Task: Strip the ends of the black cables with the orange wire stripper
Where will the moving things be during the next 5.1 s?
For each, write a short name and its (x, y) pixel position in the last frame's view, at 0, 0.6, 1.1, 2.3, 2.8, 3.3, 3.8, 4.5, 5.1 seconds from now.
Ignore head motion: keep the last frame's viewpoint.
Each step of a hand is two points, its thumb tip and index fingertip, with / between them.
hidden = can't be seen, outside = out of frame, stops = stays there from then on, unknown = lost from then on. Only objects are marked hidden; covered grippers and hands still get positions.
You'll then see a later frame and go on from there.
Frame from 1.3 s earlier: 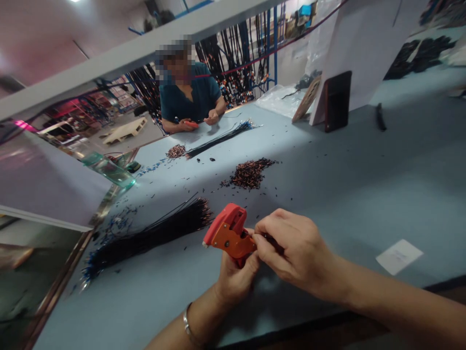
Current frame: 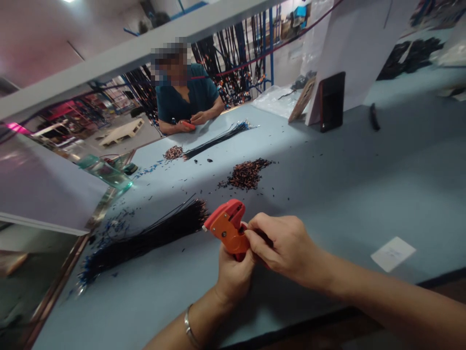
orange wire stripper: (233, 237) (236, 232) (231, 230) (246, 243) (248, 242) (248, 242) (247, 243) (244, 241) (238, 234)
black cable with blue tip: (269, 243) (269, 239) (274, 228) (289, 208) (288, 210) stops
left hand: (258, 240)/(251, 229) (260, 233)/(258, 254) (251, 232)/(249, 234) (265, 262)/(261, 247) (270, 261)/(264, 247) (271, 260)/(262, 251) (273, 258)/(260, 254) (266, 253)/(256, 253) (258, 243)/(254, 239)
right hand: (252, 228)/(255, 242) (251, 226)/(252, 236) (252, 223)/(252, 230) (265, 205)/(260, 210) (266, 208)/(266, 214) (265, 206)/(267, 213) (266, 207)/(268, 214) (267, 209)/(267, 216) (267, 205)/(264, 211)

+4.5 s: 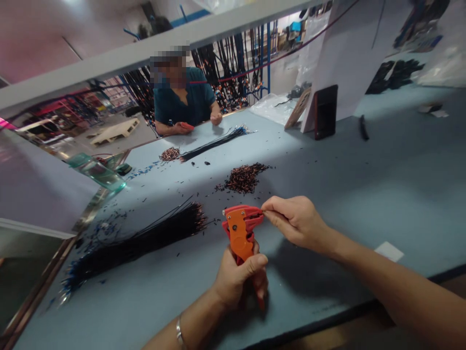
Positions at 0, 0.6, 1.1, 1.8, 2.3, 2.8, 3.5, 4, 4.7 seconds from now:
orange wire stripper: (242, 245) (237, 237) (235, 236) (229, 235) (219, 232) (221, 235) (233, 240) (238, 245) (237, 245)
black cable with blue tip: (284, 218) (284, 217) (279, 229) (274, 230) (284, 231) (270, 201) (311, 212) (329, 264) (295, 285)
left hand: (265, 257)/(254, 257) (257, 246)/(253, 243) (257, 246)/(254, 242) (246, 242)/(251, 228) (237, 235)/(238, 228) (240, 241)/(242, 236) (253, 251)/(258, 243) (261, 257)/(269, 260) (262, 259)/(261, 248)
right hand: (266, 212)/(265, 219) (265, 209)/(262, 215) (261, 221)/(260, 227) (256, 229)/(255, 237) (260, 225)/(258, 234) (248, 223)/(239, 214) (262, 235)/(252, 236) (265, 251)/(249, 249) (259, 252)/(243, 246)

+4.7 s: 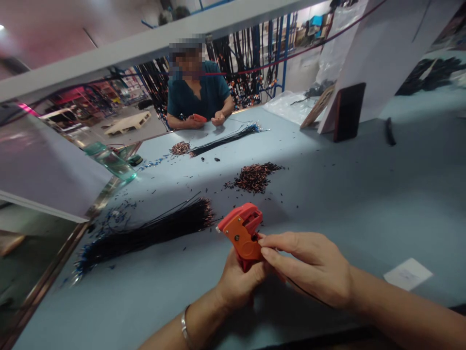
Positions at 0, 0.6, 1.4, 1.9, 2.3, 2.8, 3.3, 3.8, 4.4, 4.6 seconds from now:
orange wire stripper: (248, 245) (248, 245) (248, 246) (248, 246) (248, 246) (246, 242) (249, 241) (256, 250) stops
black cable with blue tip: (313, 296) (312, 292) (347, 298) (348, 301) (337, 300) (328, 294) (381, 240) (318, 195) (320, 198) (321, 199)
right hand: (272, 256)/(256, 247) (272, 254)/(255, 250) (279, 256)/(261, 252) (280, 257)/(262, 253) (280, 253)/(260, 254) (270, 249)/(261, 248) (279, 213)/(278, 214) (277, 211)/(277, 209) stops

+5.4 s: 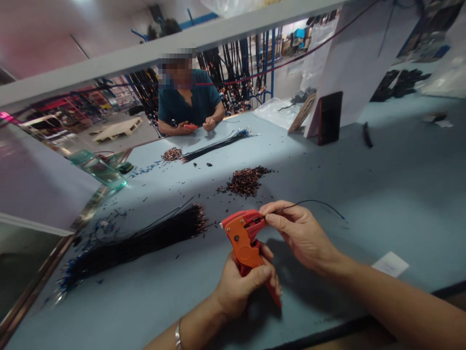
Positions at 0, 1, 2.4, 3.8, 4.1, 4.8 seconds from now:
orange wire stripper: (248, 254) (248, 253) (246, 251) (247, 249) (247, 249) (239, 244)
black cable with blue tip: (307, 200) (307, 200) (310, 202) (310, 199) (310, 199) (312, 191)
left hand: (272, 267)/(269, 257) (274, 267)/(270, 253) (271, 260)/(267, 253) (270, 258)/(264, 248) (270, 256)/(263, 248) (261, 248)/(256, 236)
right hand: (266, 217)/(266, 214) (264, 214)/(264, 213) (263, 215)/(264, 214) (263, 213)/(265, 215) (263, 213)/(264, 215) (269, 202)/(270, 204)

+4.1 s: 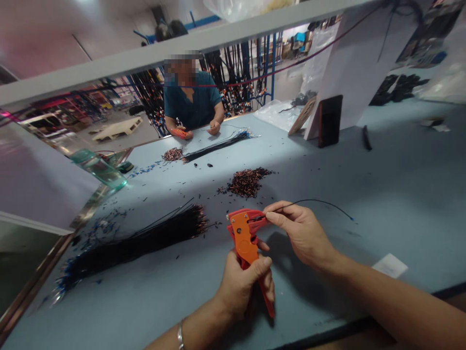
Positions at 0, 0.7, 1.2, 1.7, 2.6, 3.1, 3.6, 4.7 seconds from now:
orange wire stripper: (248, 250) (240, 244) (245, 247) (246, 247) (246, 249) (244, 249) (244, 249) (235, 242)
black cable with blue tip: (312, 200) (313, 193) (327, 203) (353, 263) (304, 280) (301, 279) (299, 282) (336, 236)
left hand: (271, 256)/(264, 248) (262, 249)/(257, 237) (267, 256)/(266, 238) (268, 260)/(269, 260) (271, 258)/(268, 255) (276, 259)/(272, 270) (273, 255)/(269, 273) (257, 246)/(261, 257)
right hand: (265, 213)/(266, 215) (270, 203)/(271, 205) (270, 215)/(266, 218) (266, 233)/(259, 239) (266, 241)/(256, 247) (263, 242)/(255, 245) (262, 241)/(255, 247) (258, 228)/(258, 235)

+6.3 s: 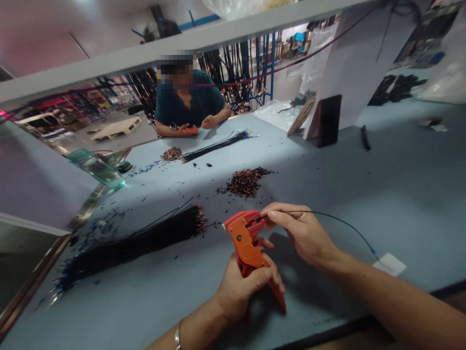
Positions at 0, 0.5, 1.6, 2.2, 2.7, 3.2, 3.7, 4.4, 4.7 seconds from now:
black cable with blue tip: (328, 216) (344, 222) (335, 210) (332, 201) (331, 199) (343, 211) (337, 214) (355, 219) (363, 221)
left hand: (274, 269)/(269, 247) (272, 266)/(267, 245) (275, 272)/(269, 248) (271, 268)/(264, 246) (273, 273)/(268, 249) (278, 280)/(273, 252) (277, 279)/(272, 253) (277, 273)/(273, 258) (276, 271)/(275, 258)
right hand: (267, 213)/(261, 220) (264, 210)/(257, 216) (265, 215)/(262, 220) (273, 202)/(261, 206) (269, 210)/(268, 200) (267, 213)/(266, 203) (266, 216)/(265, 210) stops

